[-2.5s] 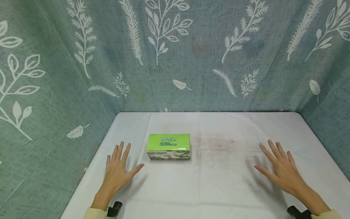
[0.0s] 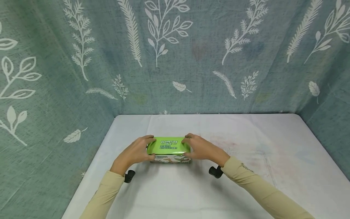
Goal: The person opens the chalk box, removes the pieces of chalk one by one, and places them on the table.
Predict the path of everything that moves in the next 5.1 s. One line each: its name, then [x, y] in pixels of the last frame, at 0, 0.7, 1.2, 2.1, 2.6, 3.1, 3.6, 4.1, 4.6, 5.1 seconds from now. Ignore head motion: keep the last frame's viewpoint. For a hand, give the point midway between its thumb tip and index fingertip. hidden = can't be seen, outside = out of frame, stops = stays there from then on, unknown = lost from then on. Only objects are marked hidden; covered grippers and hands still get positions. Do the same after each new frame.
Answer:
left hand: [149, 147] [148, 149] [151, 150] [150, 149] [148, 145] [142, 145] [147, 141] [149, 140] [134, 135] [138, 141]
right hand: [176, 148] [178, 150] [177, 149] [175, 149] [175, 146] [181, 142] [178, 145] [175, 144] [177, 140] [187, 136]

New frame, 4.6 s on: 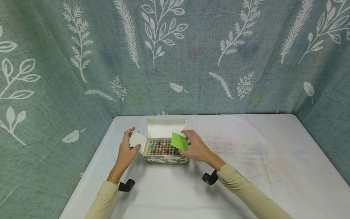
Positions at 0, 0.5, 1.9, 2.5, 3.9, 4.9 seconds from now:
red chalk stick: hidden [181, 145] [181, 145] hidden [193, 129] [207, 131]
left hand: [131, 135] [136, 141] [148, 143] stops
right hand: [173, 140] [183, 136] [175, 143] [174, 145] [191, 128] [206, 130]

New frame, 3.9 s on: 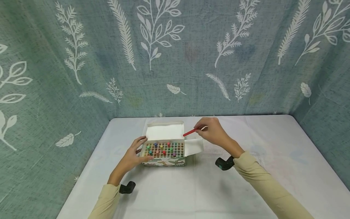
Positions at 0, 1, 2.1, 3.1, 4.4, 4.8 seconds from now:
red chalk stick: [190, 132] [204, 134] [210, 141] stops
right hand: [188, 130] [204, 132] [209, 140] [208, 137] [183, 141] [175, 146]

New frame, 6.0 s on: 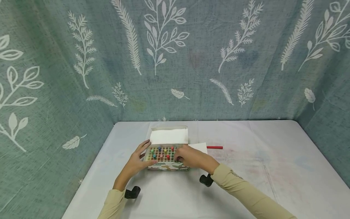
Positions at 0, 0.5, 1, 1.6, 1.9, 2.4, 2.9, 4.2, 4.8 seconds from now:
purple chalk stick: [178, 159] [178, 159] [178, 158] [180, 155] [182, 150] [189, 144] [196, 142] [214, 144] [219, 148]
right hand: [170, 161] [171, 160] [170, 159] [172, 151] [176, 148] [185, 142] [195, 140] [214, 143] [219, 147]

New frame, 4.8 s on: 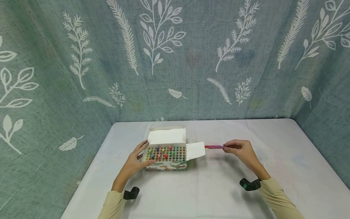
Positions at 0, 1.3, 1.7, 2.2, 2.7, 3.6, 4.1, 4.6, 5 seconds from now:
right hand: [217, 146] [213, 152] [213, 150] [207, 145] [199, 145] [177, 147] [167, 151] [164, 154] [165, 154]

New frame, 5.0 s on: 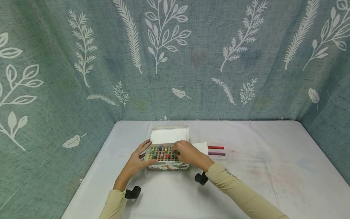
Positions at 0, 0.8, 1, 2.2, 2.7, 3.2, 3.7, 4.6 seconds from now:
green chalk stick: [176, 154] [176, 153] [176, 151] [186, 145] [195, 143] [203, 145] [209, 146] [217, 149]
right hand: [167, 154] [166, 151] [167, 150] [180, 143] [193, 141] [202, 143] [209, 144] [218, 148]

